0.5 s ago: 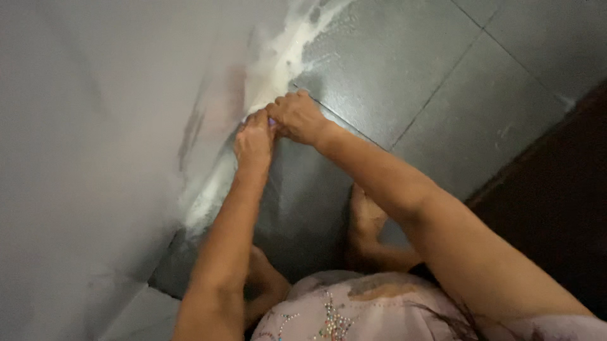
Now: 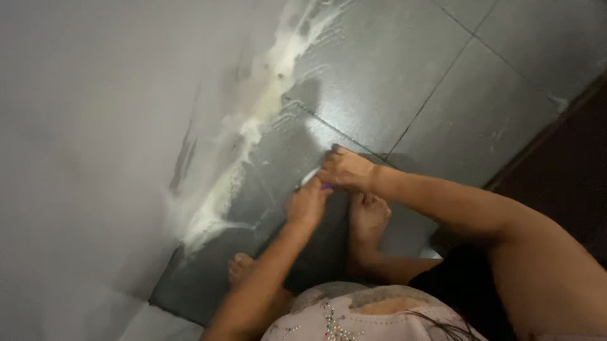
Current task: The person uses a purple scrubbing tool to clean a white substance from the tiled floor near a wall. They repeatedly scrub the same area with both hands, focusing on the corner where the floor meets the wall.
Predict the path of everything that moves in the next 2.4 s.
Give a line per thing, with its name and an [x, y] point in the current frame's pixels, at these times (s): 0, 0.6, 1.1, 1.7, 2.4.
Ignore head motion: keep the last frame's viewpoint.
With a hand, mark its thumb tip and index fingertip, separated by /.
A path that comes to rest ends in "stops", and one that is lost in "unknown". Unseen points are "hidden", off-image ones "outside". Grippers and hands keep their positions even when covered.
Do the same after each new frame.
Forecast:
purple and white scrub brush: [322, 182] [287, 103] [312, 179] [301, 68] [308, 169]
left hand: [331, 190]/[320, 189] [294, 105]/[284, 99] [321, 185]/[309, 177] [303, 73]/[293, 63] [316, 175]/[307, 169]
right hand: [321, 179]/[326, 176] [291, 108]/[290, 94] [311, 174]/[317, 176] [302, 71]/[306, 62] [314, 162]/[314, 161]

